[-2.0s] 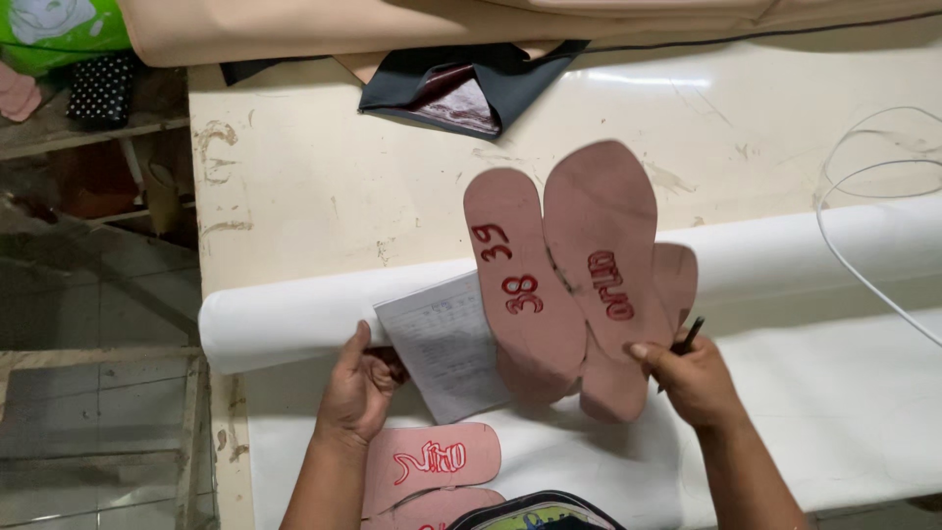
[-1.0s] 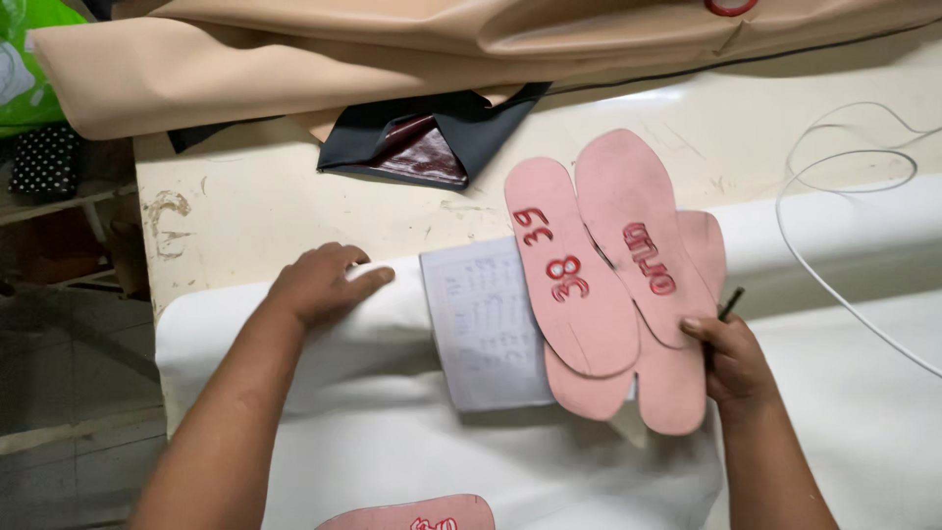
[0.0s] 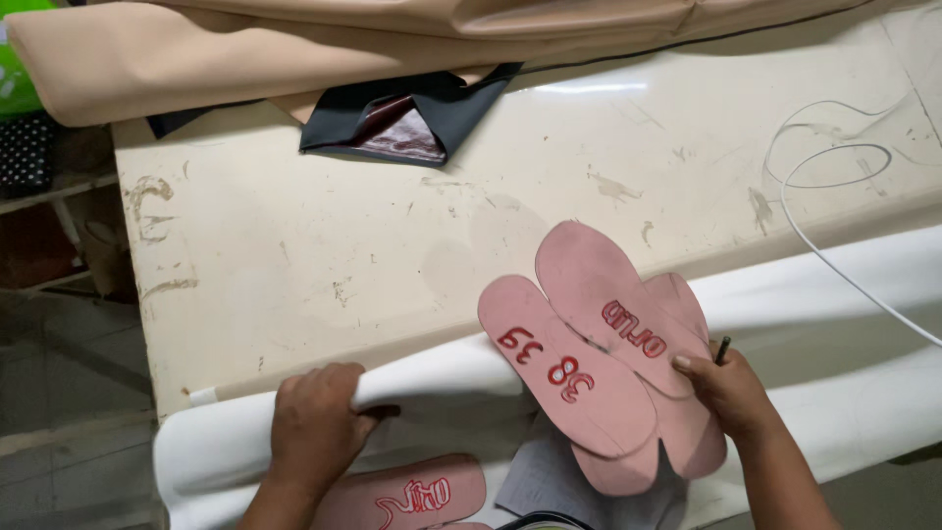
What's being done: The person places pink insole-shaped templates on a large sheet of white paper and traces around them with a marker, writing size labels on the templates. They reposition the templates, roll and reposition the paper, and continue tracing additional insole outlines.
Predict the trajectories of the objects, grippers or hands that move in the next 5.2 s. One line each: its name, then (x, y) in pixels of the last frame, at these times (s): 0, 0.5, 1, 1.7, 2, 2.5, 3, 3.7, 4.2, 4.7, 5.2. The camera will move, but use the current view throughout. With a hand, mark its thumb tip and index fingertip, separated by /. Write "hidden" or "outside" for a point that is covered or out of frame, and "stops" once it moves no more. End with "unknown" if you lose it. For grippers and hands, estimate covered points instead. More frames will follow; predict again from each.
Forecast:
pink insole template marked 40: (412, 501) (412, 501) (412, 501) (412, 501) (412, 501) (412, 501) (412, 501) (412, 501) outside outside outside
stack of pink insole templates marked 38 39: (611, 353) (571, 332) (567, 410) (567, 410) (567, 410) (567, 410) (567, 410) (567, 410) (563, 413) (561, 402) (559, 412)
open lined notebook: (567, 489) (560, 478) (662, 391) (662, 391) (662, 391) (662, 391) (662, 391) (662, 391) (662, 391) (676, 331) (660, 325)
black pen: (721, 352) (686, 336) (933, 235) hidden hidden hidden (786, 68) (549, 199) (667, 417) (700, 417) (687, 424)
roll of white sheet material: (508, 371) (630, 241) (583, 290) (534, 233) (514, 164) (521, 136) (500, 102) (419, 105) stops
left hand: (389, 409)/(358, 375) (373, 290)/(351, 239) (319, 321)/(329, 297) (292, 316)/(298, 293) (280, 226)/(270, 193) (313, 212)/(302, 153) (290, 173)/(280, 110) (451, 249)/(445, 209) (392, 512)/(365, 473) outside/(350, 514) outside/(353, 515)
right hand: (682, 359)/(669, 347) (651, 344)/(642, 330) (894, 217)/(921, 256) (932, 108)/(926, 122) (874, 47)/(861, 57) (819, 67)/(806, 80) (752, 45)/(749, 58) (537, 227)/(546, 186) (626, 444)/(683, 398) (648, 425)/(698, 418) (639, 427)/(644, 403)

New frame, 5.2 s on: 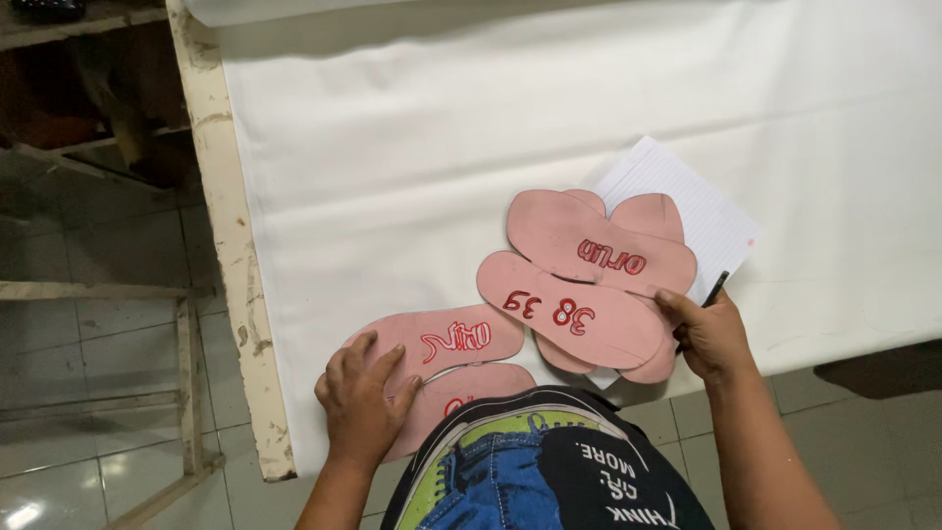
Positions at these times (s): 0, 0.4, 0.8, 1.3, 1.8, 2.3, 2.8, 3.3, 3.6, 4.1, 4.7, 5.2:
pink insole template marked 40: (436, 371) (437, 371) (432, 378) (436, 387) (458, 307) (489, 284) stops
stack of pink insole templates marked 38 39: (592, 283) (620, 191) outside (588, 9) (588, 9) (588, 9) outside outside outside outside outside hidden
open lined notebook: (692, 218) (668, 94) outside (627, 10) stops
black pen: (712, 294) (749, 234) (653, 65) (620, 103) (581, 292) (641, 166) (651, 72) outside (632, 113) (596, 207) stops
left hand: (417, 386)/(398, 352) (383, 376)/(345, 347) (355, 382)/(333, 371) (347, 399)/(351, 385) (364, 356)/(352, 330) (392, 375)/(372, 351) (388, 385)/(366, 362) stops
right hand: (667, 296)/(671, 280) (705, 213)/(695, 194) outside/(633, 18) (579, 119)/(578, 133) (549, 315)/(553, 307) (609, 143)/(612, 135) (617, 31)/(631, 46) outside (624, 116)/(624, 105) (592, 216)/(596, 202) (591, 214)/(596, 201) (592, 219)/(604, 205)

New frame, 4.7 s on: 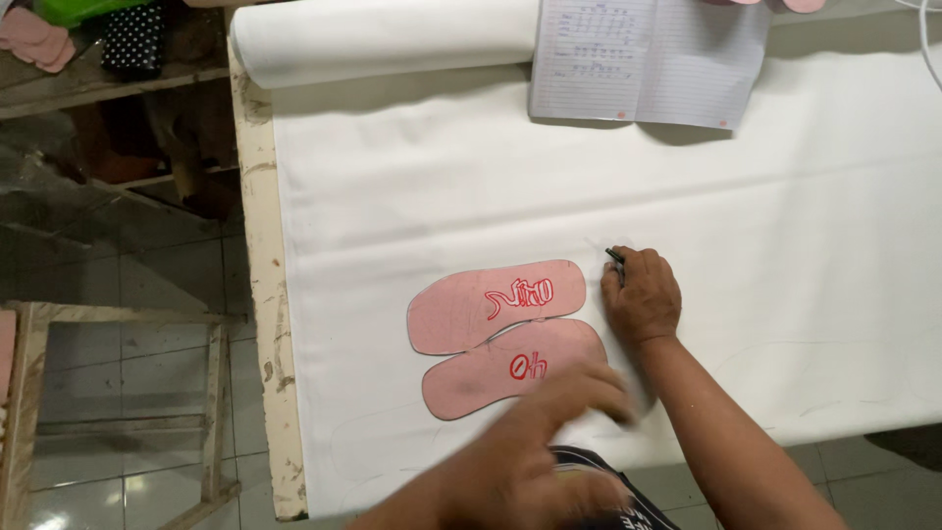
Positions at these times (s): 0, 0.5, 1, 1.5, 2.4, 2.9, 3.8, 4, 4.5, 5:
pink insole template marked 40: (505, 333) (505, 333) (497, 342) (514, 292) (442, 311) (418, 327) stops
black pen: (617, 261) (619, 265) (621, 347) (621, 306) (575, 323) (557, 330) stops
left hand: (588, 495)/(594, 423) (414, 428)/(396, 383) (423, 422)/(403, 377) (415, 421)/(381, 373) (403, 406)/(395, 391) (370, 393)/(348, 359) (366, 391)/(347, 358) stops
right hand: (611, 267)/(617, 253) (613, 272)/(625, 258) (590, 356)/(593, 354) (593, 316)/(602, 313) (541, 339)/(552, 316) (526, 340)/(538, 330) (522, 342)/(535, 341) stops

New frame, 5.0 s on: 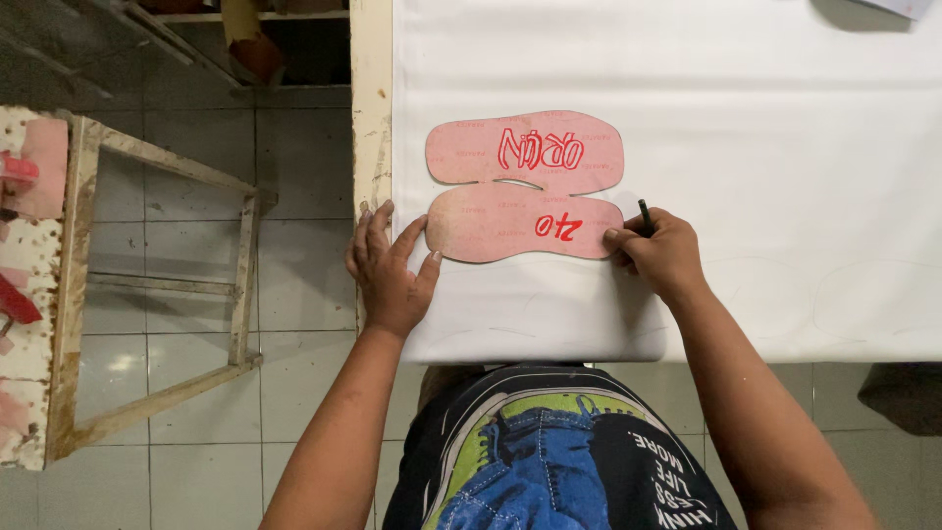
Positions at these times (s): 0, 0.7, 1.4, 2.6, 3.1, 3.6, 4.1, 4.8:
black pen: (646, 219) (636, 220) (477, 239) (438, 148) (582, 94) (609, 201) (634, 276) (581, 248)
left hand: (439, 257)/(426, 222) (489, 254)/(502, 232) (553, 301)/(556, 268) (556, 317)/(563, 257) (554, 318)/(563, 255) (545, 317)/(554, 253) (539, 250)/(542, 245) (514, 259)/(529, 244)
right hand: (609, 232)/(620, 235) (608, 234)/(624, 237) (468, 261)/(479, 256) (429, 167)/(449, 168) (564, 100)/(570, 100) (598, 201)/(605, 195) (618, 272)/(623, 266) (547, 249)/(547, 247)

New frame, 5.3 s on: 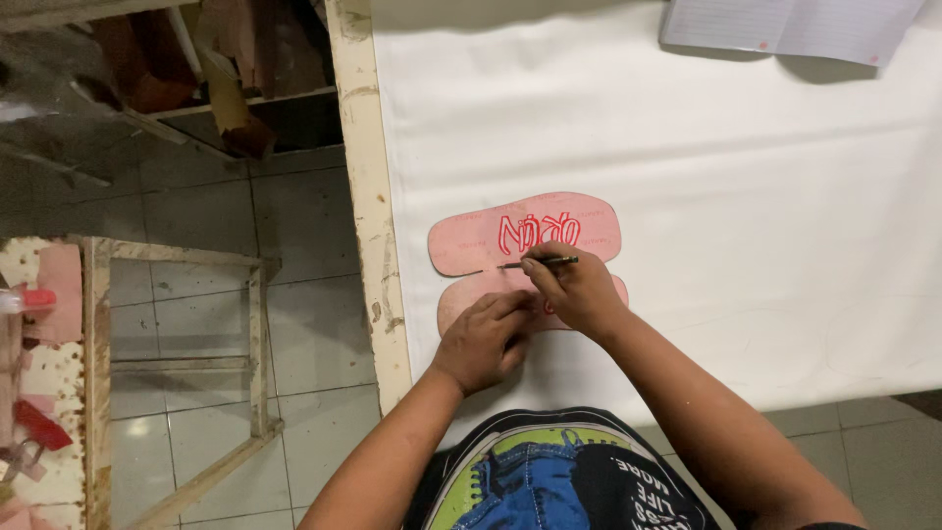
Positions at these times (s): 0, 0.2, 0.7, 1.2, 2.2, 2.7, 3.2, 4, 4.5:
pink insole template marked 40: (527, 264) (526, 266) (526, 271) (526, 154) (519, 133) stops
black pen: (539, 262) (566, 267) (655, 278) (660, 189) (643, 157) (639, 157) (638, 157) (583, 136) (464, 194)
left hand: (522, 342)/(536, 317) (525, 341)/(535, 315) (464, 329)/(451, 308) (442, 237)/(427, 203) (436, 213)/(426, 184) (432, 216)/(422, 185) (432, 215)/(423, 187) (542, 237)/(530, 189) (553, 217)/(545, 181)
right hand: (532, 265)/(533, 263) (548, 269)/(550, 264) (646, 289)/(639, 285) (619, 206)/(629, 196) (608, 175)/(618, 161) (607, 174)/(616, 160) (605, 174)/(616, 162) (574, 151)/(584, 147) (457, 211)/(471, 210)

